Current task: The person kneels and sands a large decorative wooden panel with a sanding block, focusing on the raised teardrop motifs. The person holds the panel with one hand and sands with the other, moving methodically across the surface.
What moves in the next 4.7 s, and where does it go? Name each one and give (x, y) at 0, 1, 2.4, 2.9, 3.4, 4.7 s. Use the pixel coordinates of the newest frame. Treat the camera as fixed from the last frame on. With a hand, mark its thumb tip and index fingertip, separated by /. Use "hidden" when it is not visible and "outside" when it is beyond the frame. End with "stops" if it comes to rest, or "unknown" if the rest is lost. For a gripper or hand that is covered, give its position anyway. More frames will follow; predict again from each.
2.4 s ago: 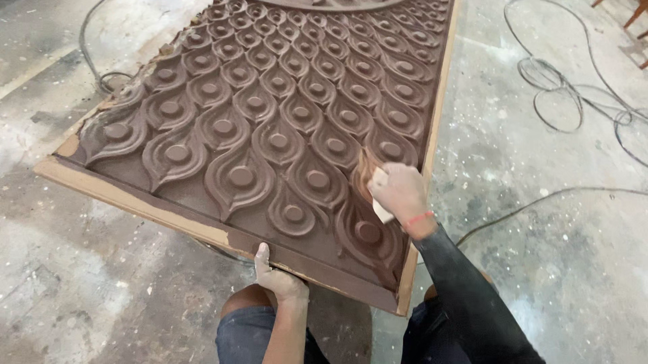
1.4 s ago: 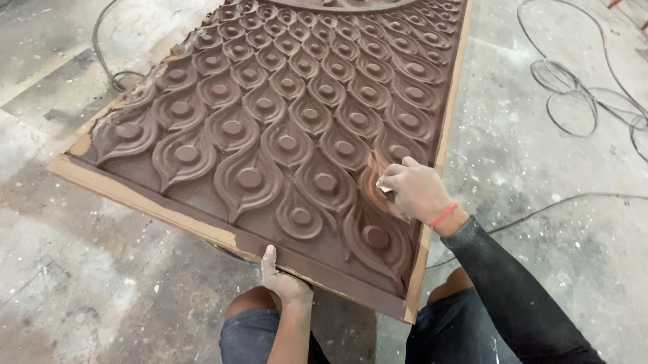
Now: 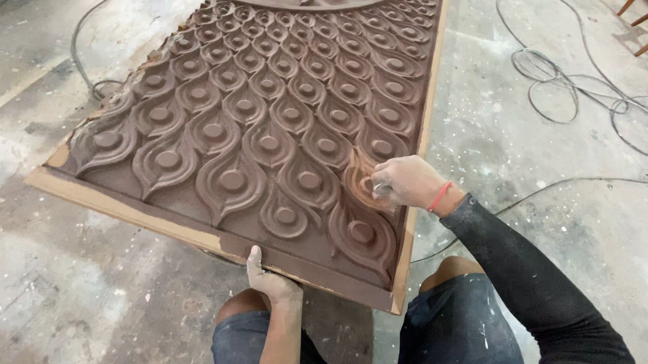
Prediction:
folded beige sandpaper: (381, 189) (397, 192) (373, 184) (394, 176) (383, 181) (385, 198)
right hand: (378, 200)/(376, 188) (383, 175)/(384, 175) (382, 188)/(370, 180) (404, 183)/(391, 175) (390, 192)/(381, 176) (396, 203)/(380, 191)

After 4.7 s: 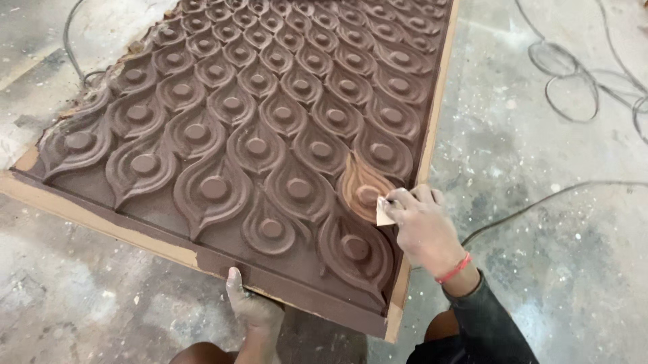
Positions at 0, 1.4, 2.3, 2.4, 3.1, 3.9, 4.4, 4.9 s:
folded beige sandpaper: (385, 211) (366, 210) (385, 205) (385, 206) (376, 203) (364, 202) (358, 185) (364, 203)
right hand: (396, 218)/(379, 204) (389, 214)/(366, 201) (377, 210)/(381, 199) (364, 210)/(370, 205) (359, 202)/(377, 208) (348, 192)/(364, 188) (347, 184)/(362, 178) (347, 195)/(364, 183)

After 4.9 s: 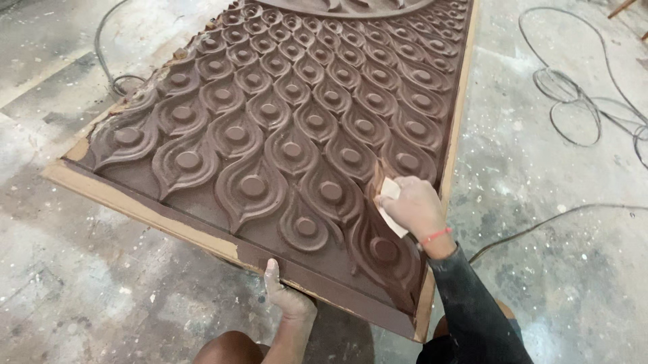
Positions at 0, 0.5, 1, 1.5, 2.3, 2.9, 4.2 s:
folded beige sandpaper: (392, 203) (390, 188) (397, 179) (391, 187) (384, 191) (410, 221) (396, 217)
right hand: (376, 196)/(392, 186) (379, 187)/(394, 182) (385, 172)/(394, 172) (378, 184)/(396, 178) (374, 188)/(383, 184) (387, 220)/(393, 214) (385, 211)/(395, 206)

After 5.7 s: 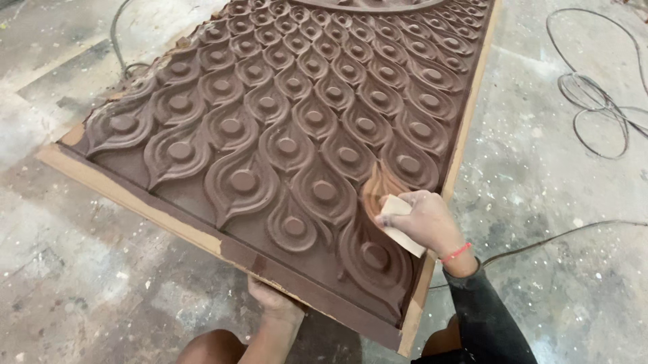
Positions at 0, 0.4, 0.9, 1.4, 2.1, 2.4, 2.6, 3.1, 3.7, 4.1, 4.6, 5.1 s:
folded beige sandpaper: (400, 223) (385, 192) (413, 231) (404, 221) (414, 231) (427, 243) (435, 244) (410, 233) (409, 242) (418, 235) (409, 258) (405, 254)
left hand: (249, 261)/(277, 239) (255, 258)/(282, 240) (251, 256)/(281, 234) (255, 255)/(280, 232) (253, 252)/(283, 225) (258, 253)/(290, 231) (259, 249)/(289, 235) (260, 252)/(290, 234) (256, 253)/(283, 229) (256, 252)/(281, 225) (260, 250)/(287, 230) (255, 257)/(283, 235)
right hand: (374, 219)/(385, 205) (369, 182)/(391, 184) (389, 234)/(401, 228) (388, 217)/(395, 207) (397, 230)/(408, 225) (410, 243)/(425, 234) (412, 248)/(419, 233) (410, 248)/(411, 237) (410, 247)/(406, 244) (419, 243)/(416, 234) (413, 253)/(410, 251) (405, 263)/(406, 258)

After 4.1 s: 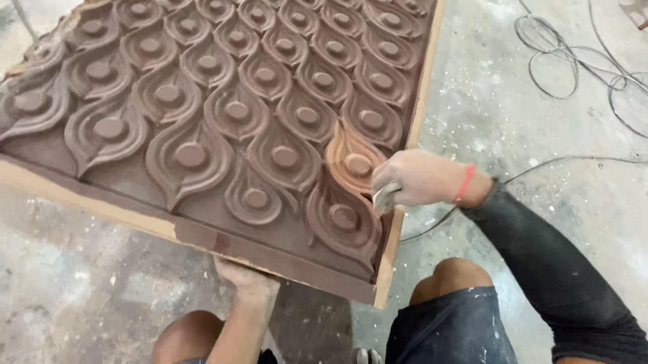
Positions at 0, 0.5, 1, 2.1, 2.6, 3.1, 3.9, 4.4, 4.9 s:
folded beige sandpaper: (384, 198) (376, 223) (372, 218) (388, 262) (391, 259) (390, 266) (405, 236) (382, 238) (386, 264)
left hand: (209, 233)/(237, 201) (215, 231)/(245, 205) (211, 238)/(241, 211) (217, 230)/(250, 201) (212, 232)/(245, 201) stops
right hand: (385, 206)/(382, 197) (380, 217)/(377, 215) (372, 228)/(373, 223) (388, 268)/(382, 253) (396, 270)/(377, 254) (396, 282)/(373, 258) (409, 252)/(390, 236) (379, 239)/(369, 225) (399, 278)/(376, 259)

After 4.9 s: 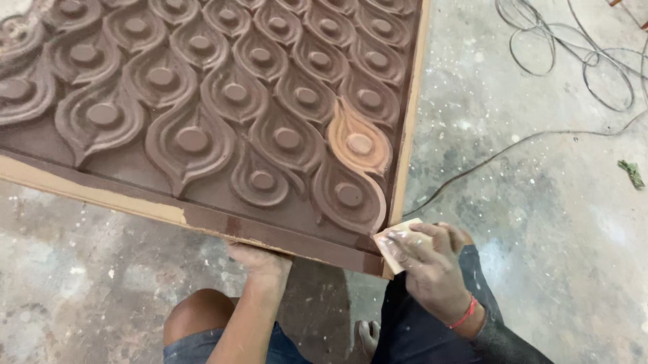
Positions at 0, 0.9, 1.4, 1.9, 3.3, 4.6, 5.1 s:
folded beige sandpaper: (396, 244) (383, 243) (370, 230) (375, 240) (330, 221) (332, 191) (332, 197)
left hand: (222, 216)/(253, 188) (225, 219)/(259, 194) (222, 221)/(256, 191) (226, 224)/(255, 197) (232, 229)/(266, 204) (223, 228)/(256, 198) (221, 226)/(257, 197)
right hand: (409, 256)/(387, 239) (381, 247)/(361, 230) (384, 248)/(357, 233) (380, 255)/(357, 235) (340, 232)/(326, 206) (338, 209)/(328, 189) (338, 196)/(328, 178)

